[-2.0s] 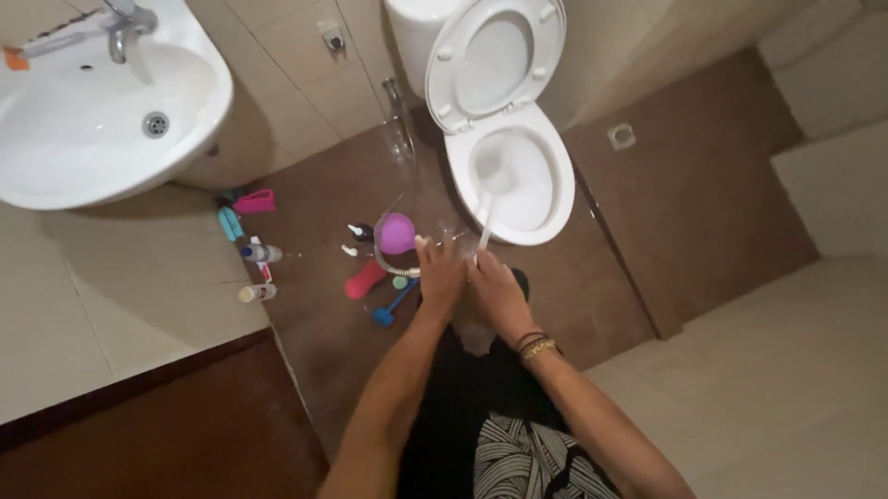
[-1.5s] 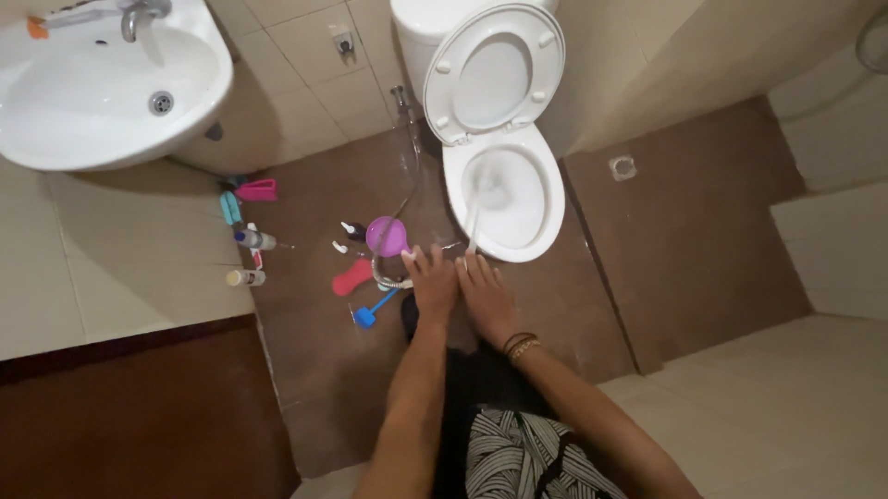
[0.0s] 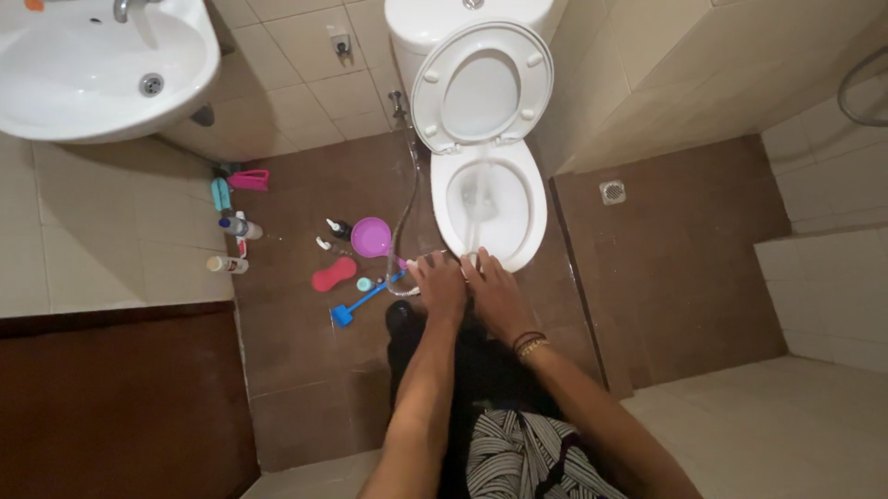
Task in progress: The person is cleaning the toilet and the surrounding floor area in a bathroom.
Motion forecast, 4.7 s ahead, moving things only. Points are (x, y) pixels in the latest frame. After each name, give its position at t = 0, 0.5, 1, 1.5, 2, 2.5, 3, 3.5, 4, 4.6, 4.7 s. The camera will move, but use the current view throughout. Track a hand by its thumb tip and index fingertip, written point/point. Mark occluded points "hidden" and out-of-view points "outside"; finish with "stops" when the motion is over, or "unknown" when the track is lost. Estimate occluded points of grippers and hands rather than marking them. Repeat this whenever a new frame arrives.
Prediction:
chrome bidet sprayer with hose: (465, 266) (451, 278) (430, 301) (421, 303) (434, 294) (460, 293) (480, 301) (486, 303) (488, 302) (476, 279) (467, 272)
left hand: (455, 269)/(452, 264) (446, 278)/(442, 278) (425, 303)/(421, 300) (415, 304)/(413, 300) (428, 298)/(424, 294) (453, 299)/(447, 293) (477, 308)/(466, 298) (481, 313)/(472, 304) (484, 310)/(472, 298) (485, 288)/(473, 285) (479, 276)/(464, 279)
right hand: (477, 285)/(466, 256) (457, 296)/(453, 268) (435, 315)/(432, 290) (424, 316)/(426, 294) (436, 308)/(437, 282) (464, 305)/(465, 279) (487, 313)/(485, 287) (495, 315)/(492, 290) (495, 315)/(493, 289) (486, 295)/(491, 263) (487, 292)/(486, 264)

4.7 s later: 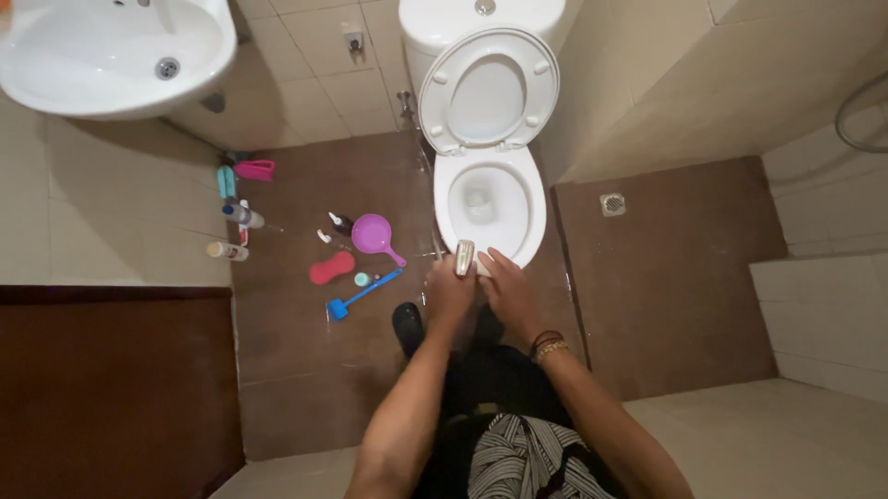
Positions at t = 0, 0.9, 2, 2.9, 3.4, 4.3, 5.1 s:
chrome bidet sprayer with hose: (463, 259) (429, 221) (378, 214) (367, 198) (357, 149) (330, 56) (327, 11)
left hand: (475, 264)/(460, 267) (444, 225)/(430, 210) (388, 243)/(387, 202) (381, 227)/(365, 179) (369, 179)/(348, 138) (337, 85)/(322, 50) (331, 38)/(315, 7)
right hand: (482, 281)/(483, 253) (430, 248)/(432, 219) (377, 242)/(367, 200) (377, 223)/(359, 182) (368, 176)/(345, 123) (336, 81)/(319, 41) (334, 40)/(322, 4)

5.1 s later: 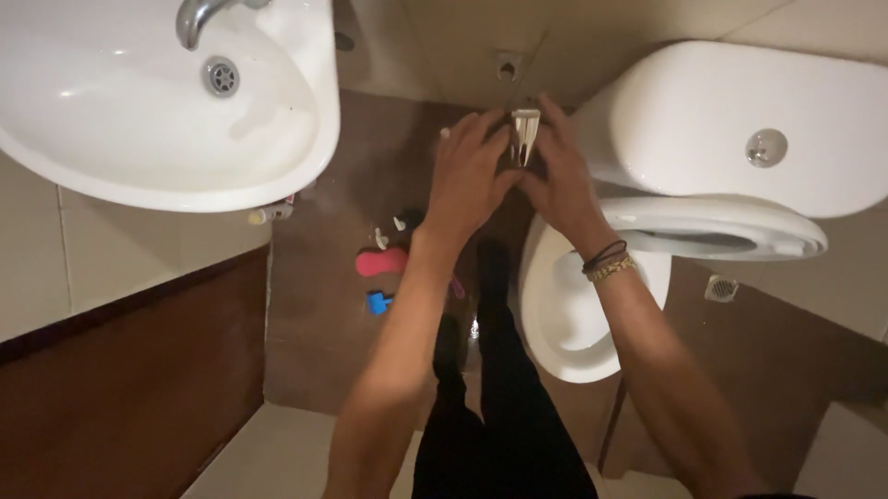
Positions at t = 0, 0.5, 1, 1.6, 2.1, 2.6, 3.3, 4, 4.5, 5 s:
chrome bidet sprayer with hose: (524, 136) (532, 100) (530, 82) (533, 65) (533, 57) (512, 68) stops
left hand: (514, 176)/(510, 127) (518, 133)/(516, 82) (513, 107)/(513, 66) (520, 90)/(513, 45) (516, 86)/(508, 38) (515, 141)/(523, 78) (522, 315)/(544, 253) (507, 438)/(526, 398) (512, 488)/(532, 457) outside/(597, 487)
right hand: (516, 173)/(522, 124) (524, 131)/(528, 79) (524, 114)/(527, 56) (534, 90)/(528, 36) (528, 85)/(531, 51) (526, 137)/(535, 84) (525, 295)/(546, 248) (542, 457)/(567, 423) outside/(581, 482) outside

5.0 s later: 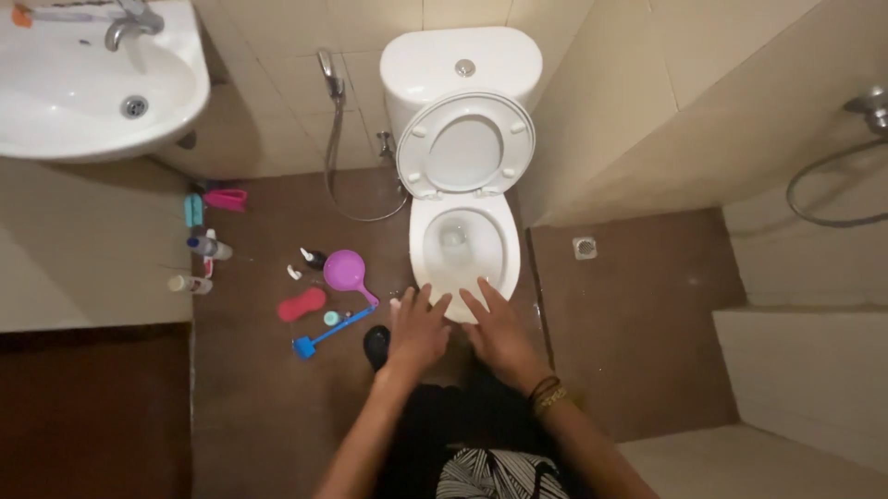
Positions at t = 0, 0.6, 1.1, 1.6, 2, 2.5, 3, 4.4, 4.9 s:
left hand: (447, 330)/(448, 293) (497, 335)/(494, 300) (486, 317)/(486, 280) (481, 299)/(477, 256) (479, 293)/(478, 243) (486, 268)/(478, 217) (502, 222)/(487, 174) (496, 155)/(493, 110) (483, 140)/(486, 109)
right hand: (466, 328)/(463, 291) (518, 325)/(511, 292) (515, 309)/(511, 277) (491, 294)/(494, 259) (485, 286)/(491, 248) (493, 261)/(490, 225) (506, 213)/(496, 177) (499, 153)/(492, 126) (491, 132)/(486, 112)

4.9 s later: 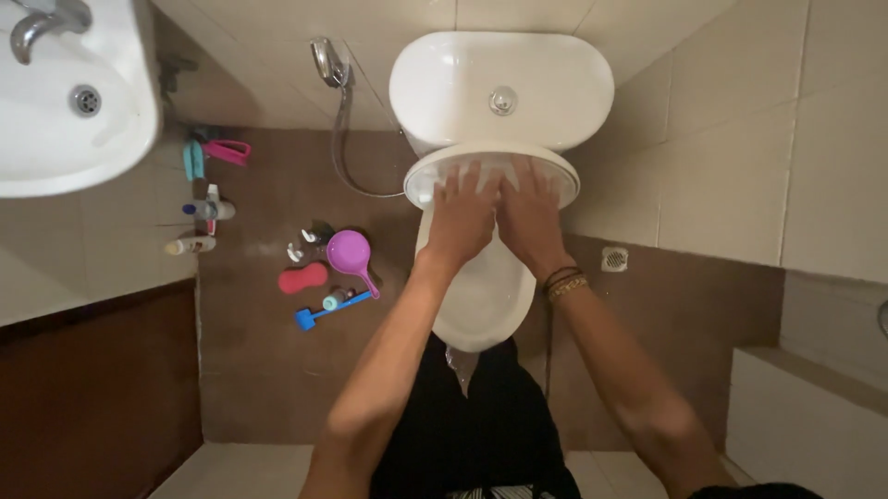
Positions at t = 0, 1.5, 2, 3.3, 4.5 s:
white toilet seat ring: (491, 180) (491, 180) (498, 185) (489, 224) (490, 220)
left hand: (488, 213)/(499, 174) (489, 207)/(498, 165) (486, 175)/(511, 133) (492, 233)/(496, 195) (504, 250)/(498, 215)
right hand: (501, 204)/(499, 177) (497, 208)/(498, 183) (515, 173)/(521, 132) (497, 231)/(511, 197) (518, 252)/(512, 224)

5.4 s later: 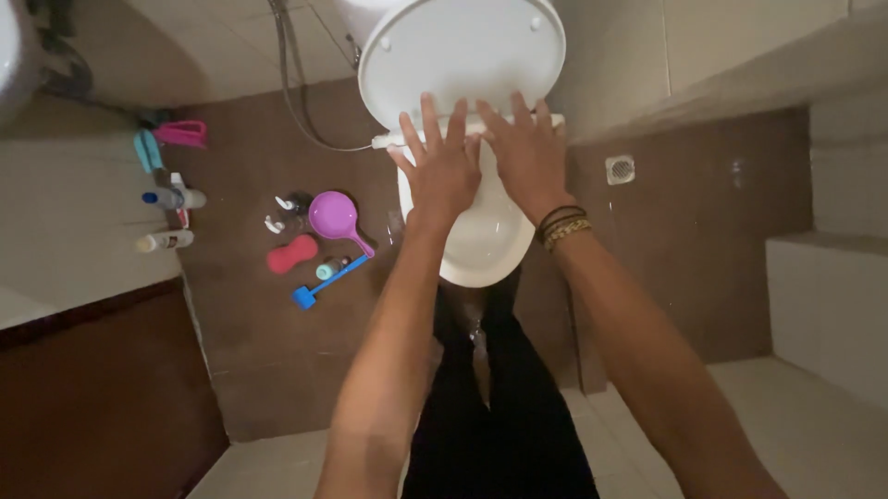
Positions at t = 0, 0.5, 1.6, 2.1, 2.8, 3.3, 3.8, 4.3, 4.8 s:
white toilet seat ring: (470, 130) (462, 130) (455, 165) (453, 182) (450, 210) stops
left hand: (476, 140)/(461, 103) (474, 141)/(457, 101) (466, 185)/(452, 152) (464, 215)/(453, 184) (464, 285)/(455, 254) (464, 304)/(462, 265) (460, 311)/(470, 265) (462, 303)/(467, 262) (456, 297)/(471, 259)
right hand: (488, 137)/(482, 102) (484, 137)/(478, 102) (474, 180)/(464, 153) (474, 212)/(463, 181) (478, 283)/(475, 242) (474, 306)/(473, 258) stops

